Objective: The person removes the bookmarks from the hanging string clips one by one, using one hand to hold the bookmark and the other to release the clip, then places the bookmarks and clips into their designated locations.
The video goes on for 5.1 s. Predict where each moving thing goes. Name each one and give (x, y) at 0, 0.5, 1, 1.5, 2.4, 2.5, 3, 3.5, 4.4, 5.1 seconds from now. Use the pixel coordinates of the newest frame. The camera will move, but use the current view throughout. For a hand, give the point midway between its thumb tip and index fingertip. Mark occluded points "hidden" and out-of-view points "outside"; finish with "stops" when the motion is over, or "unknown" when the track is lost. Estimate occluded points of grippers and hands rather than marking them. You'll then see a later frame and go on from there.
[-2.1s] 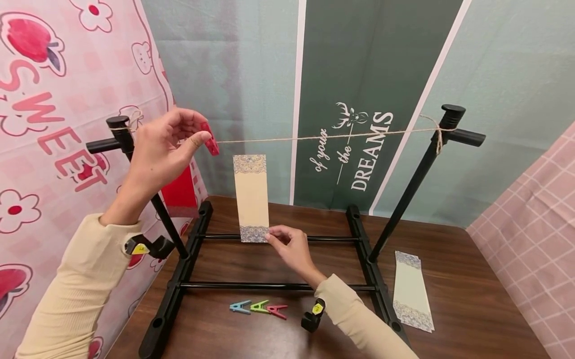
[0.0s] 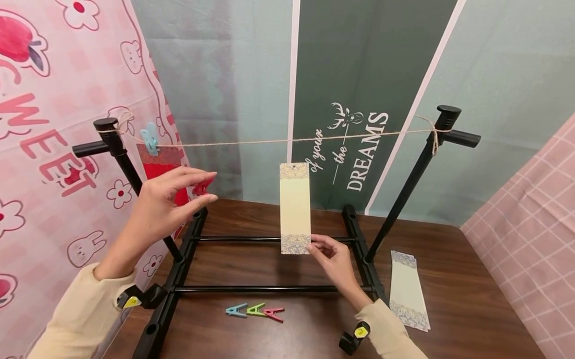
cream bookmark with patterned ends: (296, 208) (311, 213) (329, 218) (339, 225) (351, 244) (352, 245) (366, 253) (377, 262) (405, 277) (416, 277)
red clothespin: (201, 186) (202, 205) (204, 219) (204, 234) (203, 259) (204, 260) (207, 271) (208, 284) (216, 296) (219, 300)
left hand: (217, 188) (218, 209) (218, 224) (218, 240) (219, 267) (219, 268) (224, 281) (225, 292) (232, 305) (233, 308)
right hand: (314, 245) (329, 251) (347, 257) (357, 265) (372, 284) (375, 285) (386, 293) (400, 303) (427, 318) (440, 316)

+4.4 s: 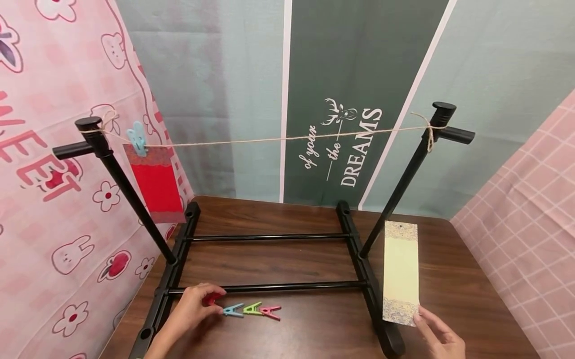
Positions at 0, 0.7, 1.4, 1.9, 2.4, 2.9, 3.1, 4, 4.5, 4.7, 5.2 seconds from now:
cream bookmark with patterned ends: (401, 273) (409, 275) (412, 279) (408, 283) (405, 287) (402, 289) (403, 290) (410, 290) stops
red clothespin: (211, 298) (214, 302) (216, 307) (215, 308) stops
left hand: (228, 306) (229, 310) (229, 315) (227, 316) (225, 314) (221, 310) (219, 307) (208, 288) (203, 284) (201, 281) (194, 272)
right hand: (423, 313) (434, 311) (432, 308) (427, 311) (426, 313) (427, 313) (428, 311) (412, 291) (396, 281) (391, 278) (377, 272)

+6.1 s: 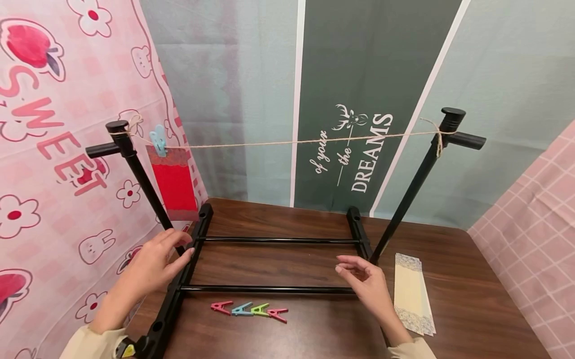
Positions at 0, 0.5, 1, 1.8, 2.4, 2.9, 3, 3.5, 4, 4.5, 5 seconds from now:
left hand: (194, 251) (188, 237) (183, 227) (166, 203) (158, 184) (151, 166) (151, 161) (144, 143) (145, 131) (154, 129) (162, 131)
right hand: (345, 266) (324, 264) (310, 260) (286, 254) (269, 253) (258, 242) (256, 239) (243, 233) (225, 227) (219, 220) (211, 217)

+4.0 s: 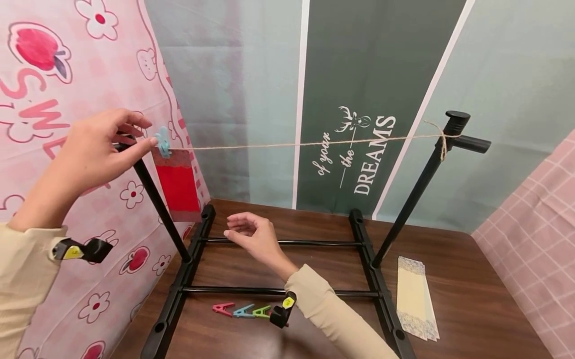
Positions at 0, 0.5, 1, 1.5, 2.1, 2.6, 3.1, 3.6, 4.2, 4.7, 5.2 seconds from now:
red bookmark with patterned ends: (178, 186) (178, 186) (178, 186) (178, 186) (180, 188) (181, 189) (182, 189) (183, 191) (186, 191) (192, 198) (204, 202)
light blue clothespin: (164, 143) (164, 143) (164, 143) (165, 141) (162, 143) (161, 143) (161, 143) (163, 143) (164, 137) stops
left hand: (151, 134) (160, 131) (167, 133) (170, 131) (166, 133) (162, 133) (163, 135) (164, 136) (163, 132) stops
right hand: (229, 228) (223, 222) (215, 219) (209, 215) (208, 217) (208, 220) (208, 221) (210, 222) (213, 223) (218, 229) (228, 233)

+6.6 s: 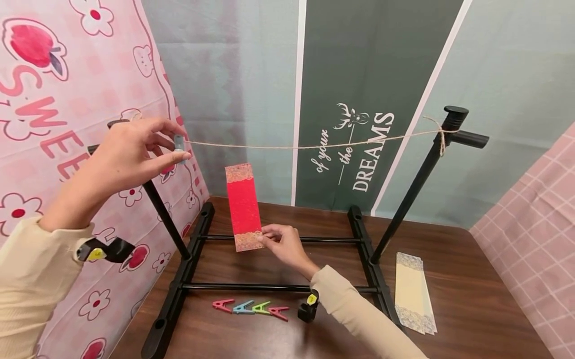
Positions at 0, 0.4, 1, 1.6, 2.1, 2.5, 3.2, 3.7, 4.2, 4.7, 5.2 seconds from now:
red bookmark with patterned ends: (243, 207) (256, 207) (272, 211) (293, 211) (312, 210) (325, 217) (344, 228) (356, 244) (367, 255) (380, 269) (395, 278)
light blue clothespin: (180, 146) (187, 156) (193, 170) (199, 187) (201, 200) (204, 207) (209, 221) (208, 236) (207, 251) (205, 263) (207, 272)
left hand: (186, 147) (195, 157) (204, 169) (212, 188) (214, 203) (217, 210) (223, 224) (221, 241) (220, 254) (219, 267) (221, 278)
right hand: (262, 238) (274, 238) (291, 242) (313, 245) (331, 246) (345, 253) (365, 265) (376, 282) (387, 294) (401, 311) (416, 320)

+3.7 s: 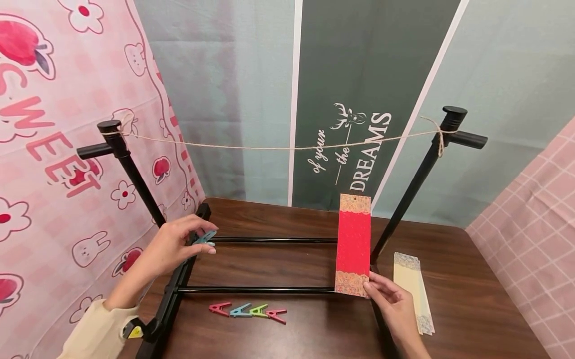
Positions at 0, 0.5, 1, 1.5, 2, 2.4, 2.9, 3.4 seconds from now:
red bookmark with patterned ends: (354, 245) (365, 256) (378, 270) (394, 279) (406, 284) (411, 288) (419, 289) (424, 289)
light blue clothespin: (204, 239) (203, 255) (201, 266) (203, 276) (204, 289) (204, 296) (202, 304) (204, 306)
left hand: (217, 244) (217, 258) (215, 271) (217, 281) (218, 295) (216, 302) (215, 310) (214, 313)
right hand: (374, 283) (386, 296) (399, 313) (414, 321) (428, 325) (435, 327) (442, 326) (446, 326)

